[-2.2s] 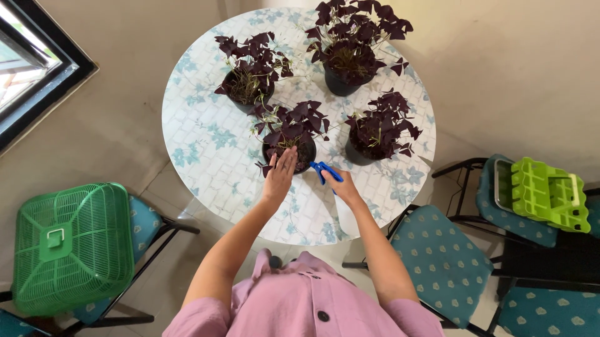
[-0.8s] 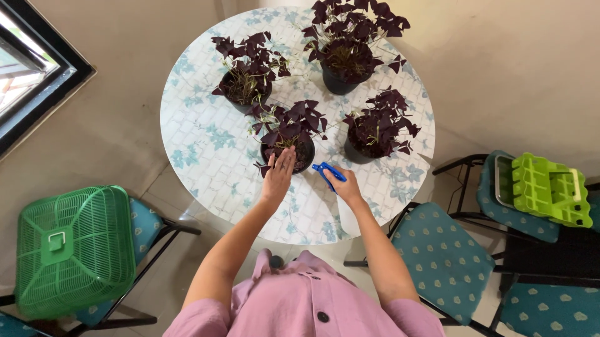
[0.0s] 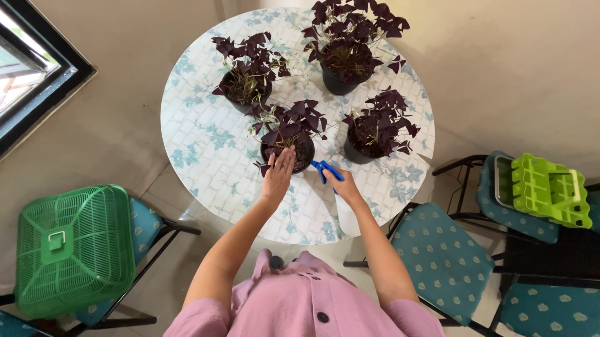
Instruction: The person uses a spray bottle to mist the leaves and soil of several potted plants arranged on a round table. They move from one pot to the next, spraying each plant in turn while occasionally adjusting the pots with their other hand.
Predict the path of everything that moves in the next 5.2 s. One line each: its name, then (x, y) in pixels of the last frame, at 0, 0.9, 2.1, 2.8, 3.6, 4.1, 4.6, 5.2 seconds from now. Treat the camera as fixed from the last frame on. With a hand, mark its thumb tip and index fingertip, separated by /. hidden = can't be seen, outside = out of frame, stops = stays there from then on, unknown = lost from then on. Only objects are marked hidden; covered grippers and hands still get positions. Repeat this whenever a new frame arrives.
white spray bottle with blue trigger: (344, 199) (343, 200) (354, 196) (350, 193) (352, 196) (357, 200) (354, 202) (421, 186)
left hand: (288, 171)/(296, 150) (282, 169)/(297, 152) (303, 171)/(308, 159) (298, 171)/(303, 157) (283, 199)/(287, 177) (267, 224)/(268, 203) (292, 220)/(298, 205) (367, 170)/(378, 160)
right hand: (322, 171)/(324, 176) (320, 171)/(325, 180) (338, 165)/(338, 168) (342, 161)/(340, 164) (346, 169)/(346, 163) (353, 181)/(358, 169) (347, 184)/(350, 171) (395, 170)/(396, 156)

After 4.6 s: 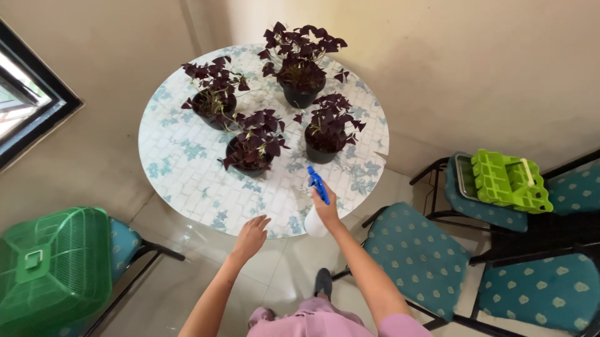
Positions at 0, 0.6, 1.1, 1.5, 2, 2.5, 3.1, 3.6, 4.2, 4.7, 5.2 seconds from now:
white spray bottle with blue trigger: (318, 204) (378, 184) (389, 178) (384, 178) (382, 181) (379, 181) (380, 179) (379, 180) (378, 178) (384, 181) (387, 182)
left hand: (267, 231)/(272, 217) (332, 178)/(341, 168) (339, 155)/(352, 144) (331, 156)/(343, 145) (331, 159)/(339, 151) (330, 158)/(335, 151) (331, 159)/(334, 152) (331, 156)/(333, 152) (330, 156)/(333, 151) (333, 166)/(343, 155) (317, 152)/(320, 152)
right hand: (310, 188)/(311, 177) (352, 172)/(352, 160) (363, 167)/(362, 160) (357, 163)/(358, 159) (355, 160)/(361, 165) (353, 160)/(358, 164) (353, 161)/(354, 159) (352, 161)/(355, 161) (351, 159)/(357, 163) (362, 165)/(362, 159) (370, 167)/(369, 161)

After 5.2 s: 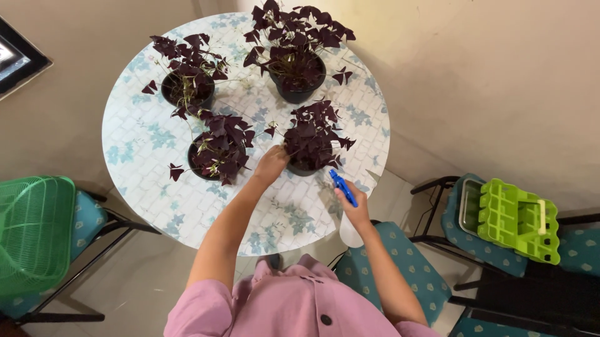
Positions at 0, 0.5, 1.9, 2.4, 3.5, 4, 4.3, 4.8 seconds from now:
left hand: (286, 156)/(290, 156) (296, 164)/(296, 163) (296, 168)/(305, 153) stops
right hand: (334, 189)/(336, 181) (328, 192)/(330, 182) (324, 180)/(328, 190) (320, 176)/(324, 184) (318, 175)/(324, 182) (322, 175)/(327, 185) (322, 174)/(327, 186) (320, 175)/(326, 176)

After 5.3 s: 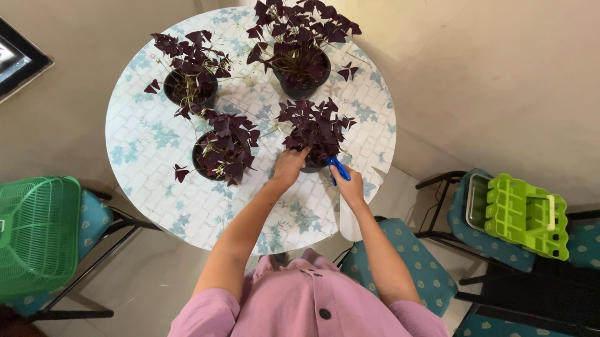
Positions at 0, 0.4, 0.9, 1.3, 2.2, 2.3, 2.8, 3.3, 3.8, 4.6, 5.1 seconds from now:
white spray bottle with blue trigger: (348, 202) (350, 201) (350, 201) (349, 202) (352, 204) (355, 212) (354, 214) (356, 205) (357, 204) (362, 200) (363, 195)
right hand: (329, 166)/(333, 173) (332, 167)/(337, 178) (332, 167)/(337, 178) (333, 165)/(338, 177) (335, 169)/(338, 179) (332, 177)/(340, 185) (337, 185)/(341, 192) (336, 178)/(339, 173) (333, 173)/(339, 175) (339, 163)/(344, 172) (337, 161)/(344, 167)

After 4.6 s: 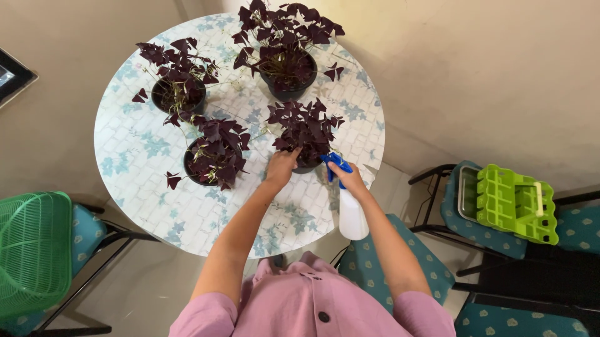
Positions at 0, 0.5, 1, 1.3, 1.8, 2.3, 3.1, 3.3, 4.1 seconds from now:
white spray bottle with blue trigger: (349, 198) (350, 193) (351, 192) (353, 192) (346, 195) (289, 199) (234, 180) (226, 178) (226, 173)
purple-leaved plant in black pot: (304, 139) (303, 137) (303, 138) (304, 139) (302, 135) (302, 135) (284, 124) (280, 119) (275, 125)
left hand: (294, 163)/(301, 146) (292, 161)/(300, 144) (292, 162)/(300, 144) (292, 161)/(300, 144) (296, 186)/(299, 166) (291, 180)/(282, 168) (257, 142)/(254, 150) (254, 152)/(251, 151) (250, 145)/(246, 148)
right hand: (323, 163)/(330, 172) (321, 161)/(330, 167) (323, 161)/(329, 174) (320, 168)/(328, 169) (315, 181)/(319, 163) (264, 203)/(273, 158) (261, 136)/(270, 120) (258, 133)/(267, 118) (264, 130)/(269, 119)

